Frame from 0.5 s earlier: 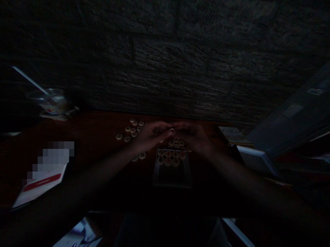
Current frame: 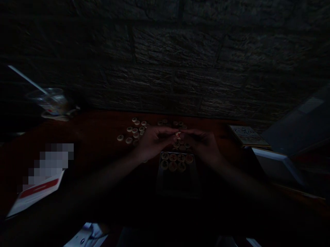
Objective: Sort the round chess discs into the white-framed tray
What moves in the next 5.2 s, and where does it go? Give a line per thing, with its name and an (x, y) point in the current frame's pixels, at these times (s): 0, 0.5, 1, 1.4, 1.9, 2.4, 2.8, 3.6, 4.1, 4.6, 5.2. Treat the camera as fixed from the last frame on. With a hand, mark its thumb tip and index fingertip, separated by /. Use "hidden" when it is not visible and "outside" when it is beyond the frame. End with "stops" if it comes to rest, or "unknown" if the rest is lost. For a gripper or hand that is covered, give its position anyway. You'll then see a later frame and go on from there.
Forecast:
right hand: (179, 136)/(177, 131) (178, 139)/(178, 139) (179, 137)/(176, 134) (178, 142)/(176, 135) (180, 137)/(179, 140) (178, 140)/(179, 137) (177, 143)/(180, 139) (179, 142)/(180, 135) (181, 138)/(179, 131) (182, 138)/(179, 130) (181, 136)/(182, 137)

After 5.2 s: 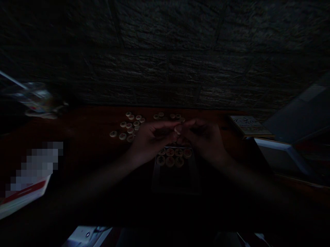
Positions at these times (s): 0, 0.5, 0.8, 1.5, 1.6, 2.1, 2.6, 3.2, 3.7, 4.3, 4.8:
left hand: (182, 135)/(182, 123) (177, 126)/(178, 122) (182, 137)/(183, 126) (180, 135)/(179, 124) (178, 130)/(178, 122) (177, 128)/(179, 126) (177, 128)/(181, 124) (178, 130)/(178, 125) (181, 135)/(181, 126) (177, 126)/(177, 121) (177, 126)/(181, 125)
right hand: (177, 129)/(179, 130) (177, 133)/(178, 128) (175, 131)/(179, 133) (177, 131)/(176, 129) (176, 132)/(176, 128) (176, 135)/(175, 126) (178, 134)/(174, 125) (177, 138)/(173, 128) (177, 130)/(177, 128) (176, 133)/(175, 120) (178, 135)/(172, 124)

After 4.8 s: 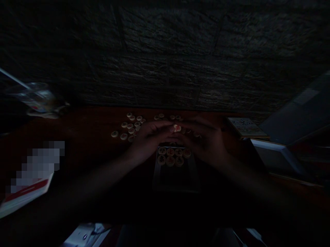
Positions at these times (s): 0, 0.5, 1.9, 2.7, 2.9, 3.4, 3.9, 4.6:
round wooden chess disc with red character: (177, 128) (183, 129) hidden (187, 162) stops
left hand: (178, 126)/(182, 125) (174, 123)/(177, 127) (178, 136)/(179, 143) (178, 134)/(179, 141) (166, 123)/(171, 127) (148, 113)/(152, 115) (141, 110)/(145, 111) (141, 111)/(146, 112)
right hand: (179, 135)/(173, 124) (185, 135)/(181, 129) (197, 164)/(189, 169) (200, 147)/(195, 148) (199, 116)/(193, 117) (203, 121)/(197, 121) (206, 121)/(199, 119) (201, 129)/(201, 134)

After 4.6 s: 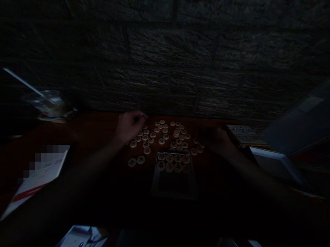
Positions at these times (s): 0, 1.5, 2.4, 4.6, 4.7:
left hand: (143, 118)/(148, 118) (143, 116)/(146, 117) (137, 122)/(140, 122) (134, 147)/(137, 142) unknown
right hand: (200, 135)/(201, 140) (199, 133)/(195, 133) (197, 134)/(193, 136) (190, 145)/(184, 140) (190, 144)/(184, 140)

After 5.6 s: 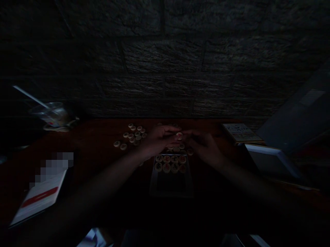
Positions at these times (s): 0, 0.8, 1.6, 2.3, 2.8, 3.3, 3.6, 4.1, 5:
left hand: (184, 138)/(183, 132) (183, 145)/(186, 138) (181, 143)/(182, 134) (184, 146)/(186, 140) (184, 148)/(186, 135) (183, 143)/(183, 133) (182, 139)/(184, 134) (185, 146)/(187, 137) (182, 139)/(185, 135)
right hand: (182, 137)/(178, 137) (179, 139)/(181, 143) (178, 142)/(177, 138) (178, 140)/(180, 143) (178, 142)/(179, 140) (179, 145)/(178, 140) (178, 144)/(179, 141) (179, 139)/(180, 142) (179, 141)/(179, 141)

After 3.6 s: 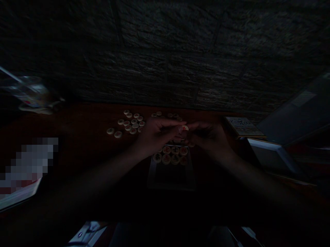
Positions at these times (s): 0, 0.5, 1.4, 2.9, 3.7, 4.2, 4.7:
left hand: (187, 129)/(188, 124) (190, 137)/(192, 127) (187, 129)/(190, 124) (187, 128)/(187, 122) (188, 130)/(187, 127) (188, 135)/(189, 126) (187, 129)/(188, 122)
right hand: (182, 134)/(183, 132) (184, 129)/(183, 132) (184, 130)/(183, 132) (184, 135)/(184, 125) (185, 136)/(181, 123) (184, 130)/(187, 130) (185, 132)/(184, 128)

